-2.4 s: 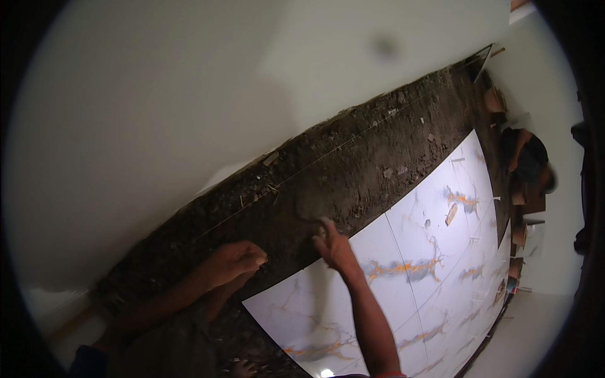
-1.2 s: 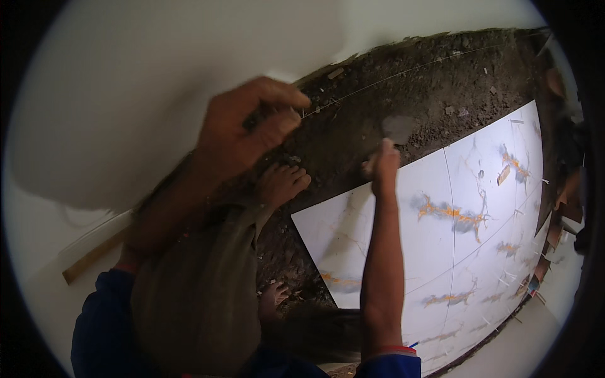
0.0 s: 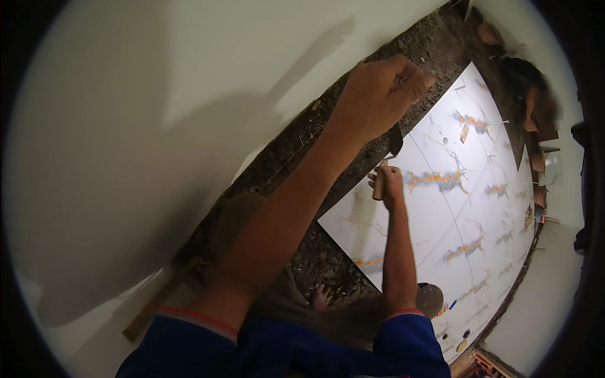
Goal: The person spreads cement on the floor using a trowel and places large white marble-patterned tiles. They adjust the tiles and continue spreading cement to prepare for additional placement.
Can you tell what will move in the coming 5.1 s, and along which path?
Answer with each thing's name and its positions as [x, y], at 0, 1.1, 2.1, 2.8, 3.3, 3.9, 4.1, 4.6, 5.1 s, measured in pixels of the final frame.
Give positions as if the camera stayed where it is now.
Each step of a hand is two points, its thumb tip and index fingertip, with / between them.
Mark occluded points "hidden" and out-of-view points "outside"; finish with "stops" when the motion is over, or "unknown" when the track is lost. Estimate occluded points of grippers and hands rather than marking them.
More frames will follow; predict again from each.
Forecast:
trowel with wooden handle: [389, 157] [371, 190] [341, 219] [333, 219] [346, 209] [361, 192] [340, 215] [420, 139] [401, 160]
left hand: [433, 87]/[411, 87] [387, 93]/[376, 83] [391, 99]/[381, 83] [388, 106]/[380, 88] [385, 105]/[385, 85] [388, 112]/[386, 86] [390, 115]/[385, 88] [387, 116]/[382, 91] [384, 120]/[381, 94]
right hand: [381, 165]/[383, 168] [369, 206]/[373, 205] [347, 234]/[352, 233] [345, 233]/[349, 232] [360, 215]/[364, 223] [359, 213]/[364, 219] [352, 225]/[361, 226] [427, 148]/[425, 150] [409, 173]/[413, 175]

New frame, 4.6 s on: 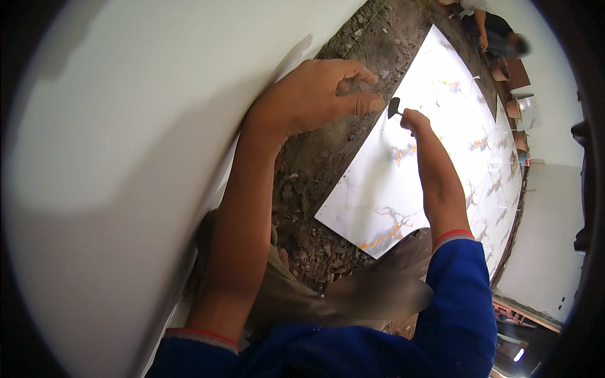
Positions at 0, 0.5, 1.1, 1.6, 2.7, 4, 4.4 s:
trowel with wooden handle: [398, 112] [382, 137] [384, 126] [381, 136] [343, 191] [308, 226] [461, 280]
left hand: [379, 110]/[365, 80] [377, 114]/[365, 83] [376, 118]/[363, 85] [376, 121]/[367, 87] [383, 122]/[373, 87] [360, 109]/[362, 89] [306, 61]/[307, 72]
right hand: [407, 120]/[405, 122] [393, 148]/[397, 149] [394, 139]/[399, 142] [388, 155]/[394, 159] [337, 221]/[346, 210] [313, 241]/[324, 235] [445, 282]/[448, 285]

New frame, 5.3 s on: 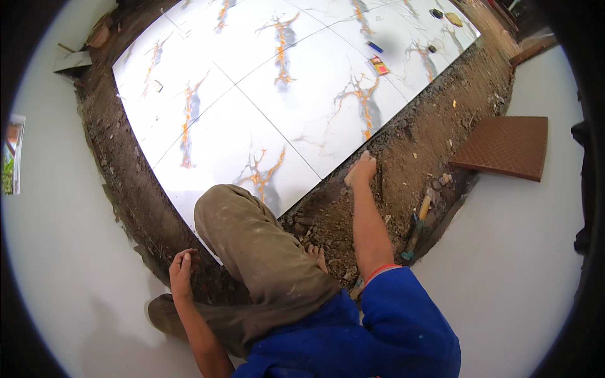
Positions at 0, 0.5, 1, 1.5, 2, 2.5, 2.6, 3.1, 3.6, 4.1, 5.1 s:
trowel with wooden handle: [371, 149] [371, 151] [338, 181] [360, 190] [403, 185] [347, 220] [359, 197] [303, 211] [356, 194] [344, 185] [383, 180]
left hand: [187, 253]/[193, 250] [162, 251]/[166, 247] [138, 268]/[143, 262] [147, 283]/[151, 277] [159, 273]/[163, 268] [158, 266]/[163, 260] [158, 268]/[162, 263] [144, 286]/[148, 278] [132, 310]/[131, 302] [108, 367]/[114, 356] [108, 141]/[121, 137]
right hand: [368, 153]/[364, 157] [370, 150]/[363, 156] [338, 183]/[332, 189] [358, 192]/[362, 195] [393, 196]/[396, 200] [347, 236]/[354, 235] [352, 205]/[354, 208] [296, 217]/[295, 223] [352, 197]/[351, 202] [337, 186]/[331, 193] [377, 184]/[392, 186]

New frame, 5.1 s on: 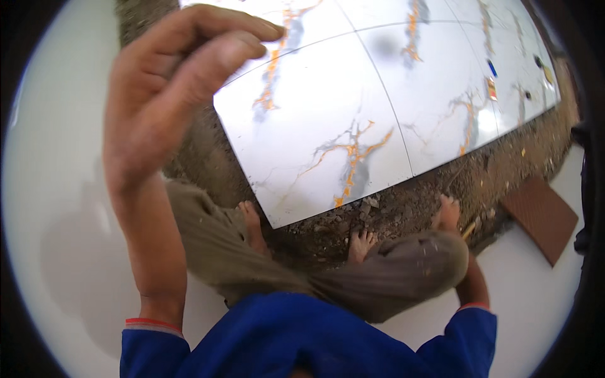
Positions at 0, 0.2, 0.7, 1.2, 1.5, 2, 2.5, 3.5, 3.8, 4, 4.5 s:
trowel with wooden handle: [447, 191] [459, 180] [360, 213] [357, 209] [328, 227] [320, 223] [323, 235] [290, 251] [366, 223] [370, 217] [385, 216]
left hand: [220, 54]/[245, 52] [318, 104]/[313, 100] [237, 58]/[239, 43] [270, 54]/[273, 37] [274, 66]/[272, 44] [297, 76]/[290, 50] [325, 79]/[321, 52] [331, 90]/[325, 61] [333, 85]/[325, 59] [327, 79]/[323, 57] [299, 68]/[295, 49]
right hand: [444, 193]/[451, 198] [456, 177]/[449, 186] [358, 214]/[347, 219] [352, 213]/[342, 217] [313, 234]/[316, 242] [304, 226]/[308, 235] [310, 238]/[315, 248] [279, 252]/[287, 265] [348, 223]/[345, 230] [360, 219]/[352, 223] [373, 216]/[364, 221]

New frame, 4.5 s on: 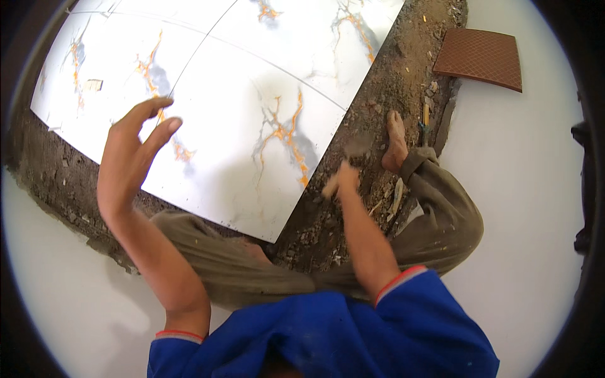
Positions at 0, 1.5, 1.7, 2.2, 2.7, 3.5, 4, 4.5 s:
trowel with wooden handle: [350, 158] [385, 82] [380, 76] [386, 52] [399, 43] [395, 28] [381, 51] [395, 26]
left hand: [181, 119]/[166, 102] [200, 145]/[185, 119] [209, 142]/[197, 116] [254, 131]/[241, 110] [269, 128]/[256, 108] [267, 144]/[258, 117] [282, 123]/[280, 94] [277, 59]/[277, 31]
right hand: [340, 167]/[337, 176] [388, 89]/[387, 99] [381, 83]/[385, 91] [392, 59]/[394, 66] [392, 46]/[397, 51] [395, 29]/[390, 35] [384, 54]/[381, 62] [396, 29]/[388, 35]

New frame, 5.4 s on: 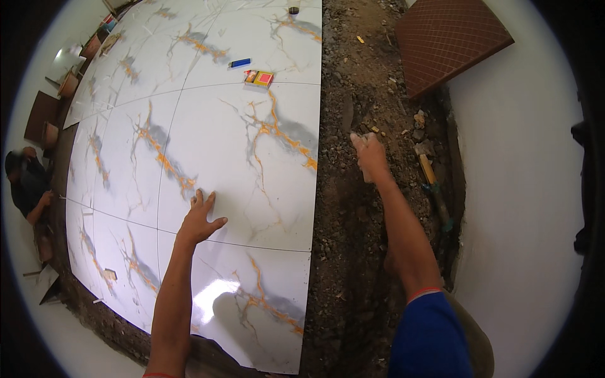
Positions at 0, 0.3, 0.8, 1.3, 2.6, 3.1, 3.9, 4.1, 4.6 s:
trowel with wooden handle: [350, 127] [339, 123] [364, 139] [349, 159] [391, 193] [407, 201] [348, 227] [349, 275] [329, 236]
left hand: [225, 223]/[212, 193] [223, 221]/[211, 193] [227, 222]/[213, 191] [228, 221]/[215, 190] [230, 214]/[217, 185] [231, 213]/[219, 184] [223, 215]/[212, 192] [201, 245]/[200, 222] [197, 310]/[186, 286]
right hand: [351, 139]/[359, 147] [346, 128]/[355, 133] [376, 152]/[383, 145] [359, 170]/[367, 166] [376, 217]/[387, 213] [383, 224]/[395, 221] [350, 243]/[352, 251] [350, 287]/[357, 286] [330, 248]/[331, 258]

